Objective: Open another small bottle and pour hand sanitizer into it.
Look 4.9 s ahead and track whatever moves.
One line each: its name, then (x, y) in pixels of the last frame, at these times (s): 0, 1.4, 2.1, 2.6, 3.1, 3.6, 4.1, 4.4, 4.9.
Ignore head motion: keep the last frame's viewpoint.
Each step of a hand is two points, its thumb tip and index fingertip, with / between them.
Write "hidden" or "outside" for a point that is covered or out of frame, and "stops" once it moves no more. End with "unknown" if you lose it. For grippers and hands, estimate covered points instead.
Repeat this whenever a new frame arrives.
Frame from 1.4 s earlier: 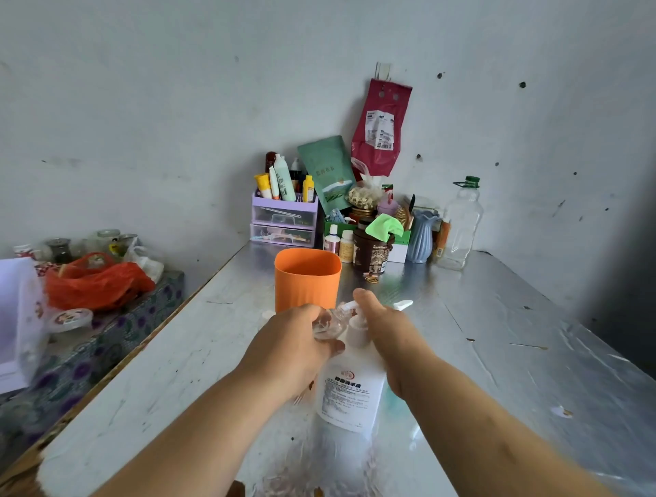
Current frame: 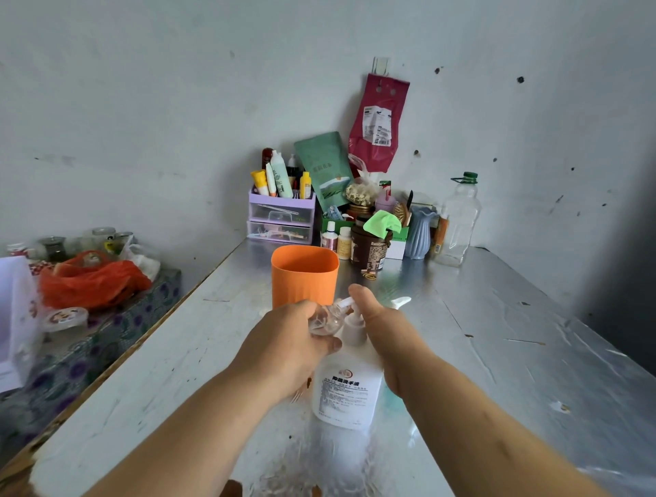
left hand: (343, 336)/(330, 319) (339, 342)/(327, 332) (339, 341)/(327, 328) (344, 336)/(332, 324) (338, 342)/(325, 331) (344, 337)/(331, 325) (338, 341)/(325, 334) (343, 337)/(332, 322) (341, 337)/(329, 327)

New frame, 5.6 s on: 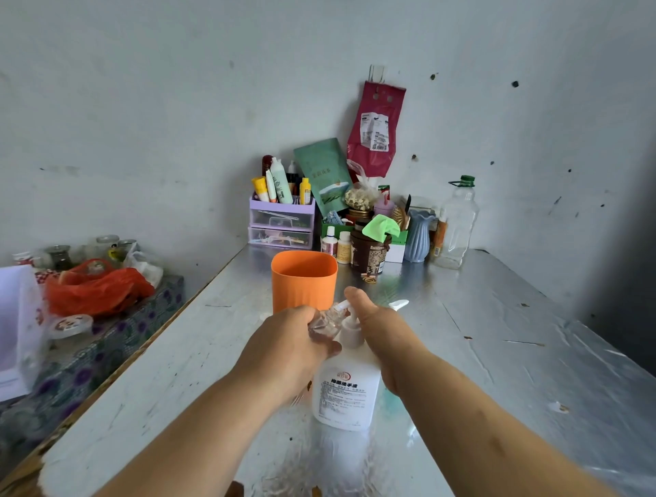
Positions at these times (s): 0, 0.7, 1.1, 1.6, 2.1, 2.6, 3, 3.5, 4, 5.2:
small clear bottle: (325, 325) (323, 327) (324, 325) (322, 329) (323, 328) (324, 329) (323, 326) (322, 332) (312, 320) (351, 449)
left hand: (343, 340)/(329, 328) (338, 337)/(327, 332) (340, 335)/(329, 328) (338, 341)/(326, 335) (340, 340)/(324, 334) (340, 339)/(327, 329) (340, 339)/(327, 327) (336, 341)/(325, 329) (335, 332)/(328, 321) (373, 470)/(360, 417)
right hand: (349, 293)/(345, 318) (341, 295)/(334, 324) (340, 293)/(332, 323) (339, 293)/(338, 309) (343, 292)/(339, 315) (340, 290)/(333, 320) (339, 288)/(333, 319) (341, 295)/(337, 321) (377, 271)/(349, 315) (417, 387)/(442, 427)

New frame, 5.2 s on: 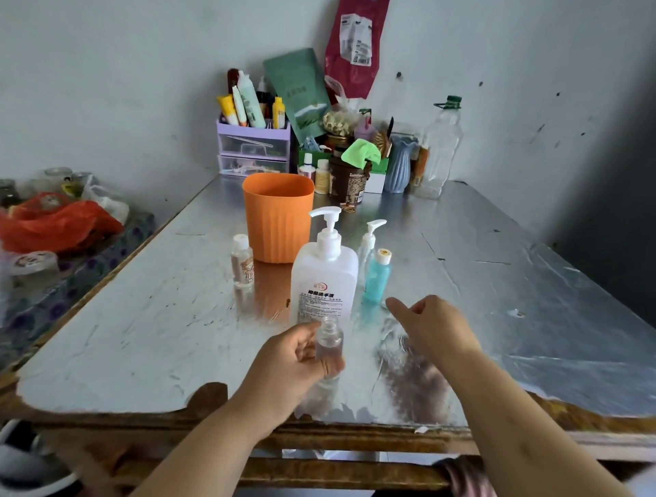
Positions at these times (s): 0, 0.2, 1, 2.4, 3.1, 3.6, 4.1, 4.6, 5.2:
small clear bottle: (328, 348) (329, 350) (319, 347) (318, 348) (314, 347) (314, 345) (312, 345) (310, 344) (305, 342)
small white pump cap: hidden hidden (349, 286) (328, 307) (328, 311) (325, 314) (326, 313) (321, 310) (305, 306)
left hand: (348, 364)/(337, 323) (350, 368)/(339, 328) (348, 363)/(337, 321) (345, 358)/(346, 322) (343, 357)/(344, 320) (344, 357)/(344, 318) (343, 357)/(344, 317) (342, 353)/(345, 319) (331, 349)/(326, 326)
right hand: (392, 296)/(412, 329) (379, 302)/(411, 313) (357, 280)/(343, 286) (316, 326)/(330, 309) (320, 322)/(327, 310) (316, 322)/(326, 313) (317, 321)/(320, 311) (314, 318)/(327, 313) (398, 295)/(375, 309)

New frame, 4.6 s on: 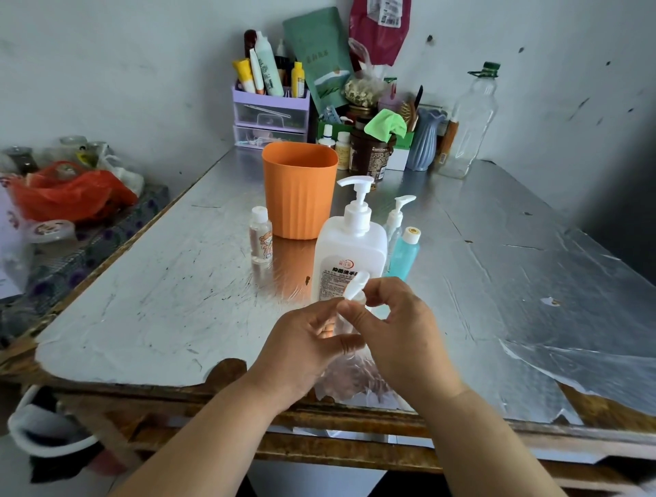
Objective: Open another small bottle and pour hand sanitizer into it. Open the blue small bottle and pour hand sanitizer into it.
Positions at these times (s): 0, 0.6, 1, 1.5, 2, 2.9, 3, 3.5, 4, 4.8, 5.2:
small clear bottle: (346, 326) (340, 323) (264, 277) (241, 251) stops
small white pump cap: (356, 288) (334, 282) (258, 243) (235, 221) stops
small blue bottle: (403, 258) (403, 258) (403, 258) (403, 258) (403, 258) (351, 332) (335, 323) (323, 317) (325, 319) (323, 318) (326, 312)
white cap with yellow top: (411, 235) (411, 235) (411, 235) (411, 235) (411, 235) (380, 303) (365, 294) (347, 287) (348, 290) (349, 290) (365, 269)
left hand: (369, 335)/(373, 299) (357, 331)/(351, 306) (283, 276)/(269, 254) (253, 250)/(239, 240) (269, 262)/(260, 261) (339, 316)/(327, 315) (348, 333)/(337, 311) (346, 331)/(339, 291) (347, 332)/(332, 289) stops
right hand: (340, 297)/(355, 292) (431, 277)/(402, 291) (408, 283)/(390, 301) (402, 284)/(386, 300) (407, 271)/(416, 272) (344, 316)/(365, 305) (328, 306)/(349, 296) (330, 293)/(337, 273) (341, 295)/(342, 261) (336, 291)/(340, 259) (360, 274)/(361, 247)

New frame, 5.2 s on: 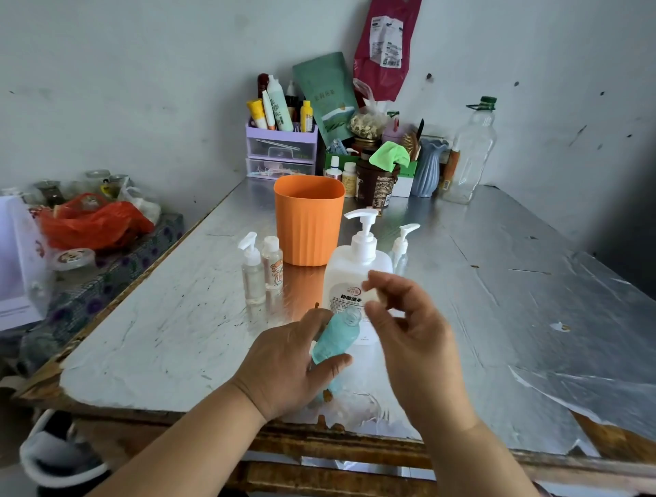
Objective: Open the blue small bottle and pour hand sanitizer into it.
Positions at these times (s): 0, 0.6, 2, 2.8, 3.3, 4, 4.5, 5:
small blue bottle: (335, 338) (319, 319) (325, 244) (325, 241) (326, 238) (327, 244) (326, 240) (328, 238)
white cap with yellow top: (371, 297) hidden (415, 345) stops
left hand: (354, 358)/(338, 315) (339, 331)/(319, 299) (339, 253)/(321, 243) (337, 251)/(320, 239) (337, 246)/(322, 226) (340, 255)/(323, 236) (337, 251)/(320, 232) (339, 251)/(321, 239)
right hand: (367, 302)/(367, 276) (406, 334)/(409, 312) (349, 231)/(332, 218) (354, 214)/(344, 228) (360, 213)/(348, 219) (357, 216)/(351, 228) (355, 213)/(351, 221) (352, 213)/(347, 222)

